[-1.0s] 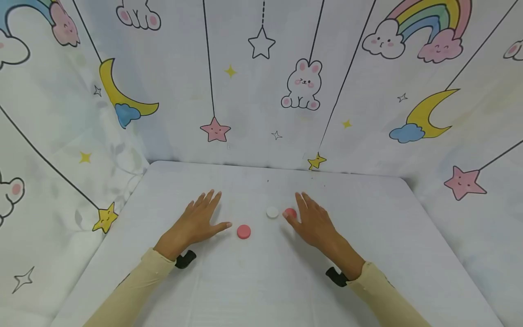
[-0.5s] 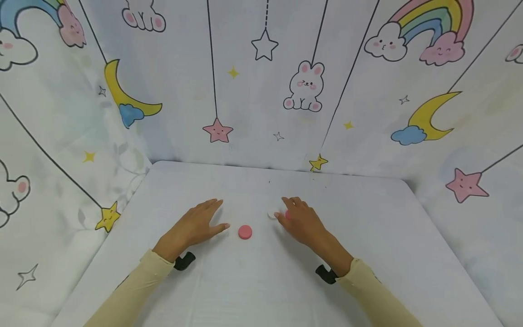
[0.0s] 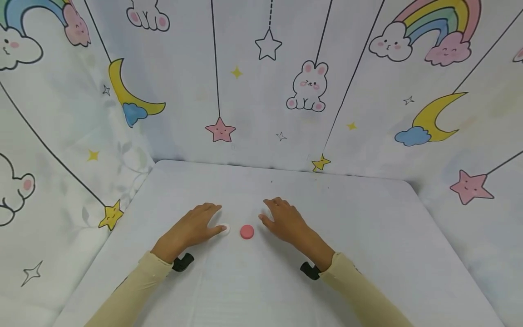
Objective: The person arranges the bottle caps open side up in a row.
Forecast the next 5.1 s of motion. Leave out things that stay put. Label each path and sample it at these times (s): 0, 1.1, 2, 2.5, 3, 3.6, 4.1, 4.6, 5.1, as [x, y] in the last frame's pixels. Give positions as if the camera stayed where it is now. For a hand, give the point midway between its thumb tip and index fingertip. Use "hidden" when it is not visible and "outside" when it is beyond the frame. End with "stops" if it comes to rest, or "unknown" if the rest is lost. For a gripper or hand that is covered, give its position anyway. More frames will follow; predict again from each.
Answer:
white bottle cap: [224, 230] [224, 230] [222, 229] [222, 229] [222, 229] [222, 224] [221, 221] stops
left hand: [223, 219] [219, 229] [220, 232] [221, 232] [220, 233] [219, 227] stops
right hand: [263, 210] [231, 228] [224, 231] [225, 231] [225, 231] [226, 222] [224, 222] [224, 216] [224, 216]

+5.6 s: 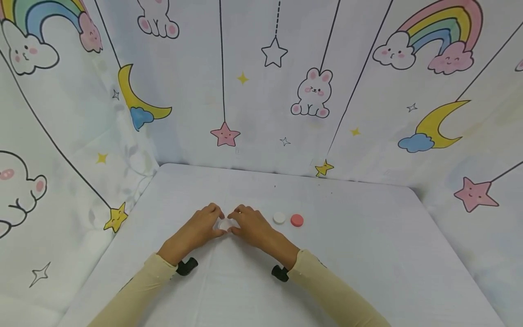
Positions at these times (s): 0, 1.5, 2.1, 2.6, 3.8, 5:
left hand: [225, 228] [225, 232] [231, 230] [242, 234] [249, 240] [246, 237]
right hand: [230, 225] [229, 230] [237, 228] [250, 231] [255, 238] [254, 236]

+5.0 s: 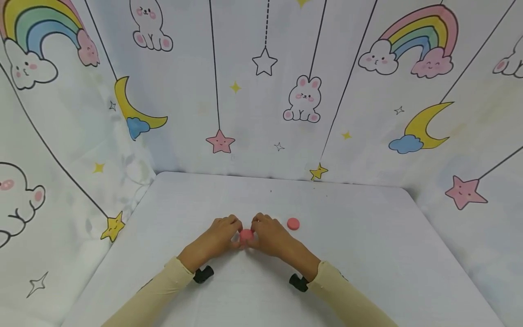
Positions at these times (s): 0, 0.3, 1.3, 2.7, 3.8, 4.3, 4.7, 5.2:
left hand: [242, 241] [243, 238] [246, 234] [246, 238] [245, 240] [251, 233] [261, 228] [267, 225]
right hand: [250, 240] [250, 237] [247, 227] [250, 236] [249, 237] [255, 232] [269, 224] [277, 225]

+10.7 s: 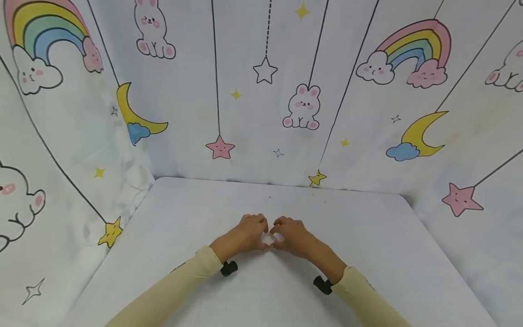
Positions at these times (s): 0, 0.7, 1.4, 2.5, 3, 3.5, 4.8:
left hand: [269, 242] [269, 246] [268, 246] [282, 229] [289, 229] stops
right hand: [272, 242] [271, 246] [271, 246] [290, 229] [296, 231] stops

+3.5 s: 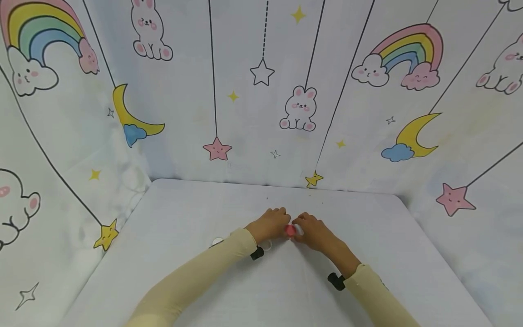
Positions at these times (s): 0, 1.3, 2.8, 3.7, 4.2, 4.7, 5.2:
pink bottle cap: [291, 231] [290, 231] [289, 231] [290, 233] [288, 237] [291, 240] [292, 242]
left hand: [290, 232] [290, 232] [286, 233] [290, 240] [290, 239] [293, 242] [292, 247]
right hand: [295, 234] [294, 235] [294, 236] [292, 240] [293, 236] [296, 243] [297, 246]

